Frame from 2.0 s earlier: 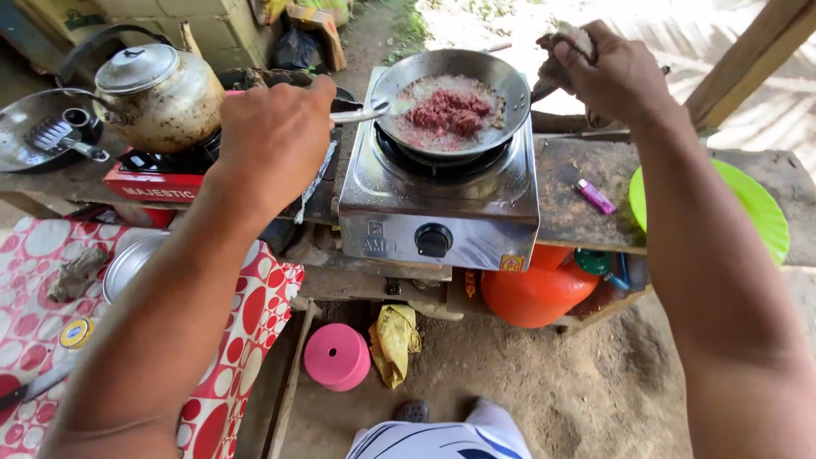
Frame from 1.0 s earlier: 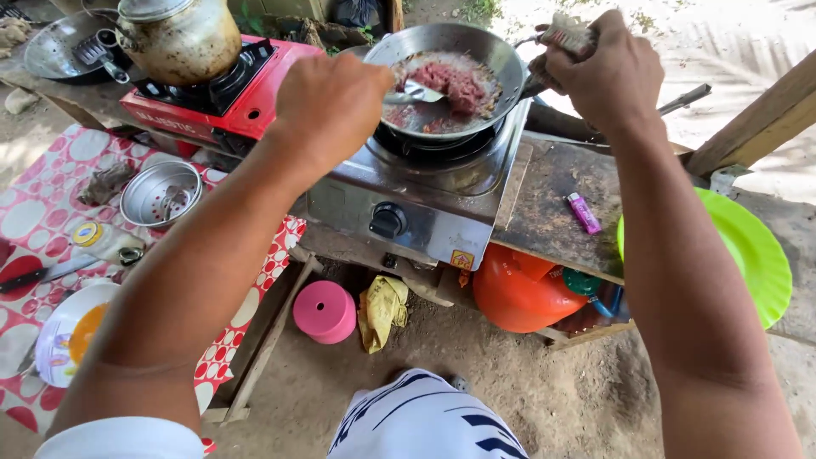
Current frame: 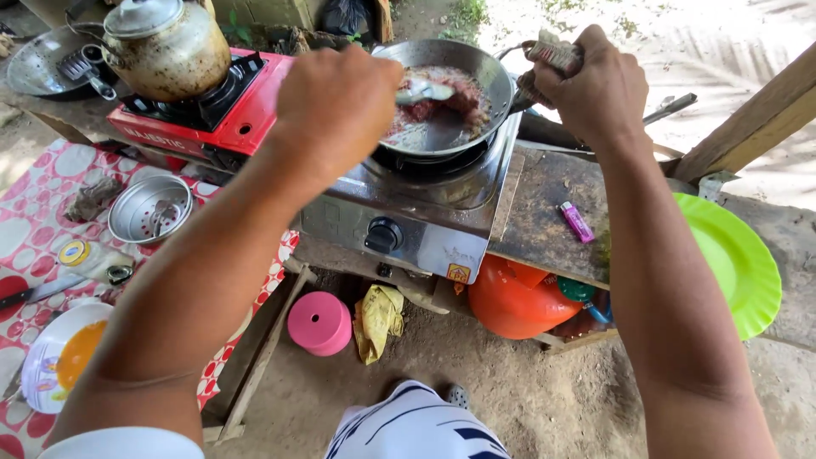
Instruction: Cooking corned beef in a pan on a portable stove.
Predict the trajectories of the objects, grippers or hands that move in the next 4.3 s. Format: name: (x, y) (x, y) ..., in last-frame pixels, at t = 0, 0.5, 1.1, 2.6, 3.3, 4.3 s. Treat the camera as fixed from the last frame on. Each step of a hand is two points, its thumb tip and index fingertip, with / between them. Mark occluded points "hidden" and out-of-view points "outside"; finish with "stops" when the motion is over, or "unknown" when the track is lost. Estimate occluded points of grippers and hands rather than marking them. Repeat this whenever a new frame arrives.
metal spatula: (411, 96) (387, 110) (387, 95) (354, 93) (420, 89) (431, 73)
corned beef: (446, 101) (438, 105) (452, 92) (437, 74) (444, 98) (429, 109)
left hand: (377, 87)/(381, 93) (360, 103)/(368, 104) (362, 93)/(351, 93) (318, 75)/(330, 80) (382, 64)/(390, 71) (396, 42)/(396, 47)

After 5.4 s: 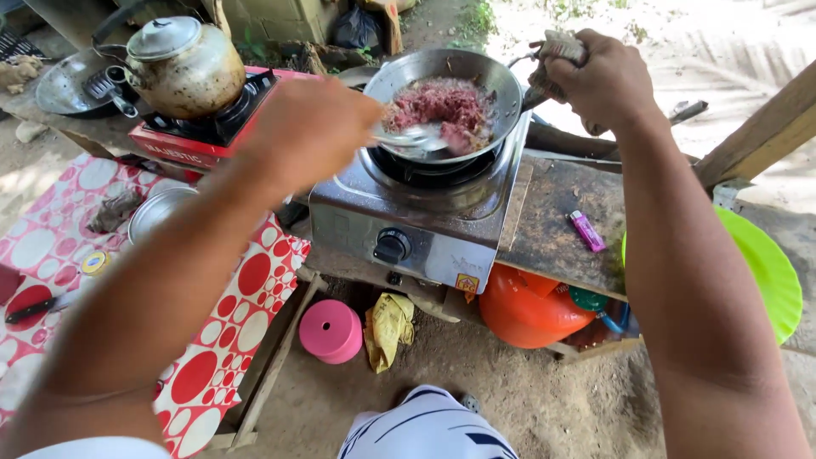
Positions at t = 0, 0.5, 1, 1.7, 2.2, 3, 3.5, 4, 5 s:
metal spatula: (398, 138) (414, 114) (370, 132) (387, 116) (429, 85) (375, 93) (371, 92) stops
gray-brown rag: (558, 51) (561, 54) (560, 58) (558, 56) (560, 54) (557, 60) (552, 59) (547, 65) (539, 71)
small steel frying pan: (442, 105) (445, 107) (443, 109) (441, 108) (446, 107) (439, 109) (433, 110) (431, 112) (424, 121)
corned beef: (444, 111) (457, 111) (450, 112) (452, 110) (449, 109) (444, 115) (449, 116) (446, 120) (441, 128)
left hand: (365, 138)/(354, 130) (387, 101)/(382, 97) (348, 127)/(340, 119) (354, 107)/(352, 106) (397, 99)/(399, 100) (336, 87)/(318, 80) (339, 95)/(331, 81) unknown
right hand: (554, 63)/(568, 61) (554, 65)/(567, 61) (555, 70)/(567, 64) (556, 62)/(566, 60) (552, 62)/(562, 61) (551, 65)/(563, 66) (545, 71)/(560, 65) (542, 74)/(555, 68) (533, 78)/(543, 78)

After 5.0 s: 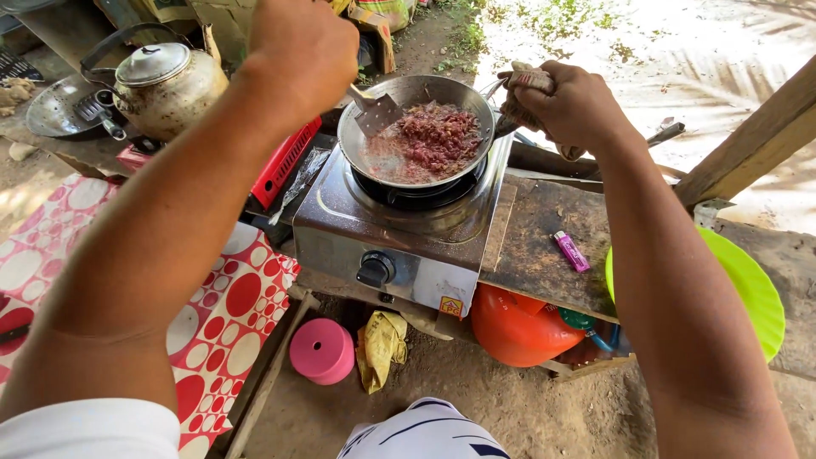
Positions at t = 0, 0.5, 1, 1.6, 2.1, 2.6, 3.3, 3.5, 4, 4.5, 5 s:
metal spatula: (362, 99) (438, 83) (356, 88) (375, 159) (428, 109) (345, 110) (339, 109) (388, 141) (335, 113) (365, 116) (389, 90)
gray-brown rag: (527, 82) (527, 72) (537, 69) (540, 76) (545, 69) stops
small steel frying pan: (417, 130) (423, 118) (427, 113) (427, 124) stops
corned beef: (433, 136) (439, 131) (423, 133) (435, 129) (436, 123) (430, 123) (444, 124) stops
left hand: (339, 47)/(334, 51) (437, 34)/(432, 42) (333, 53)/(328, 57) (344, 137)/(339, 141) (384, 83)/(386, 84) (298, 96)/(296, 90) (312, 83)/(309, 89) (344, 123)/(342, 130) (294, 98)/(291, 95) (325, 106)/(318, 102) (360, 77)/(356, 81)
right hand: (520, 88)/(531, 88) (520, 81)/(527, 77) (531, 78)/(549, 79) (535, 84)/(550, 89) (537, 76)/(551, 84) (537, 77)/(559, 88) (537, 72)/(561, 86) (537, 75)/(562, 96) (535, 74)/(559, 95) (539, 76)/(562, 99) (538, 78)/(562, 101)

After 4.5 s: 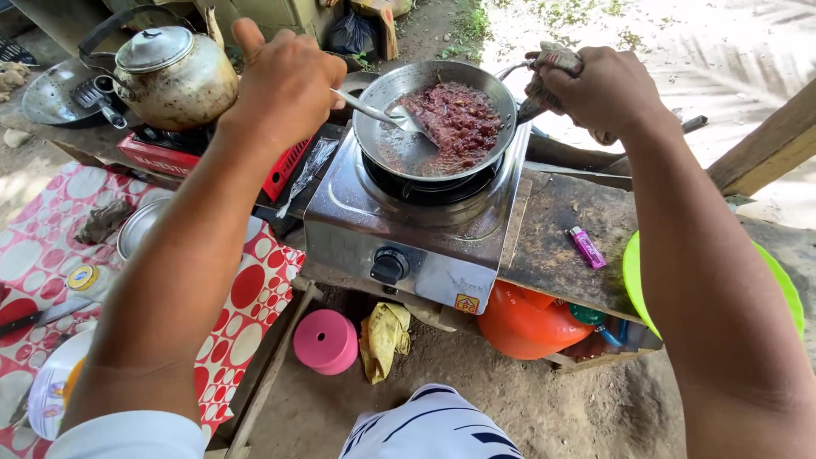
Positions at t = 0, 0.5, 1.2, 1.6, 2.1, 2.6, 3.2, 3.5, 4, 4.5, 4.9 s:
metal spatula: (371, 111) (396, 85) (393, 84) (441, 143) (463, 114) (417, 81) (451, 67) (425, 77) (491, 94) (344, 120) (381, 113)
small steel frying pan: (433, 120) (435, 115) (433, 116) (435, 120) (439, 116) (438, 116) (441, 112) (440, 113) (450, 120) (435, 118) (432, 121)
corned beef: (454, 122) (454, 122) (429, 131) (452, 113) (474, 108) (431, 127) (437, 126) (433, 127) (456, 144) (432, 136) (450, 131)
left hand: (330, 101)/(322, 96) (366, 71)/(362, 75) (366, 62)/(354, 55) (395, 136)/(387, 134) (420, 113)/(410, 119) (405, 61)/(401, 53) (413, 41)/(407, 52) (394, 46)/(394, 55) (471, 61)/(467, 64) (305, 86)/(312, 82) (341, 107)/(336, 107)

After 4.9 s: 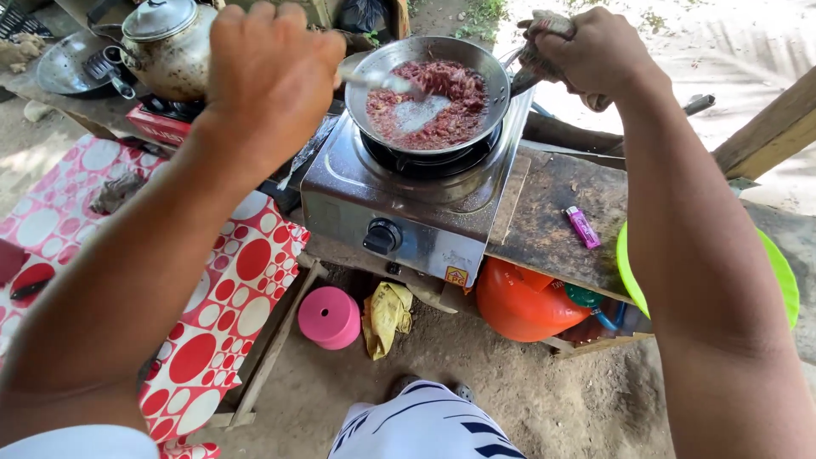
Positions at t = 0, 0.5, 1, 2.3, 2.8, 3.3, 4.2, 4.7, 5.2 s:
metal spatula: (369, 78) (403, 41) (323, 66) (359, 125) (411, 116) (405, 94) (337, 59) (390, 77) (420, 85)
gray-brown rag: (547, 29) (549, 28) (548, 28) (556, 48) (549, 55) (548, 50) (554, 35) stops
corned beef: (436, 98) (436, 90) (421, 111) (426, 106) (442, 89) (435, 88) (433, 99) (436, 104) (429, 112)
left hand: (328, 70)/(323, 70) (371, 28)/(371, 34) (295, 34)/(284, 25) (319, 93)/(315, 95) (373, 96)/(368, 106) (371, 63)/(367, 72) (316, 43)/(305, 41) (360, 68)/(355, 58) (377, 50)/(379, 54)
right hand: (540, 41)/(561, 63) (545, 35)/(563, 60) (540, 33)/(559, 63) (542, 56)/(567, 84) (534, 65)/(570, 96) (538, 55)/(573, 83) (540, 40)/(562, 74) (546, 41)/(567, 73) (546, 44)/(563, 71)

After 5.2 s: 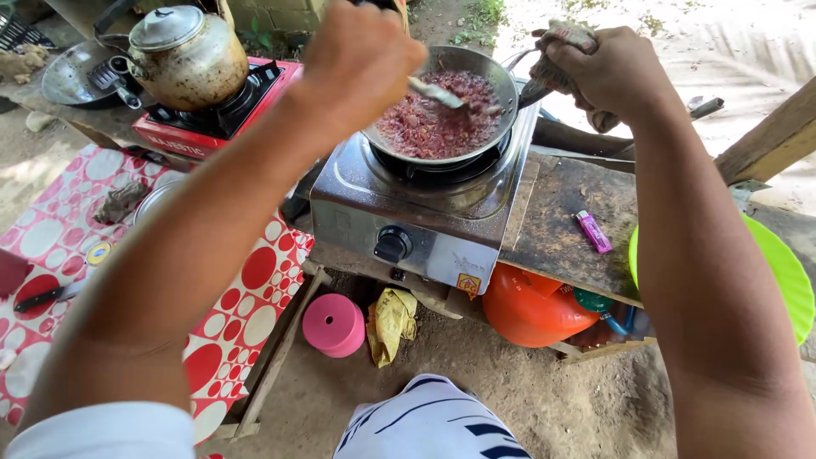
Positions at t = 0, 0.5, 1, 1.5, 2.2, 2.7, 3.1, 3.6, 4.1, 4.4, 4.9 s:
metal spatula: (428, 91) (443, 105) (466, 92) (458, 74) (384, 83) (426, 81) (439, 84) (446, 72) (419, 102) (454, 144) (443, 111)
gray-brown rag: (566, 41) (563, 40) (565, 48) (571, 45) (566, 40) (571, 45) (571, 48) (571, 44) (565, 49) (562, 58) (572, 43)
corned beef: (437, 117) (462, 103) (477, 86) (461, 102) (444, 102) (465, 100) (457, 117) (446, 117) (453, 116) (457, 109) (471, 103)
left hand: (386, 57)/(387, 61) (389, 100)/(383, 102) (430, 94)/(417, 98) (416, 64)/(410, 67) (343, 61)/(335, 50) (385, 58)/(382, 54) (395, 61)/(395, 65) (406, 52)/(404, 57) (371, 91)/(363, 102) (403, 132)/(393, 145) (406, 86)/(401, 97)
right hand: (553, 49)/(569, 75) (550, 42)/(571, 72) (553, 53)/(577, 75) (560, 43)/(577, 71) (553, 47)/(575, 75) (557, 43)/(580, 81) (557, 44)/(584, 88) (555, 53)/(575, 81) (550, 59)/(573, 87) (548, 63)/(575, 94) (558, 51)/(571, 78)

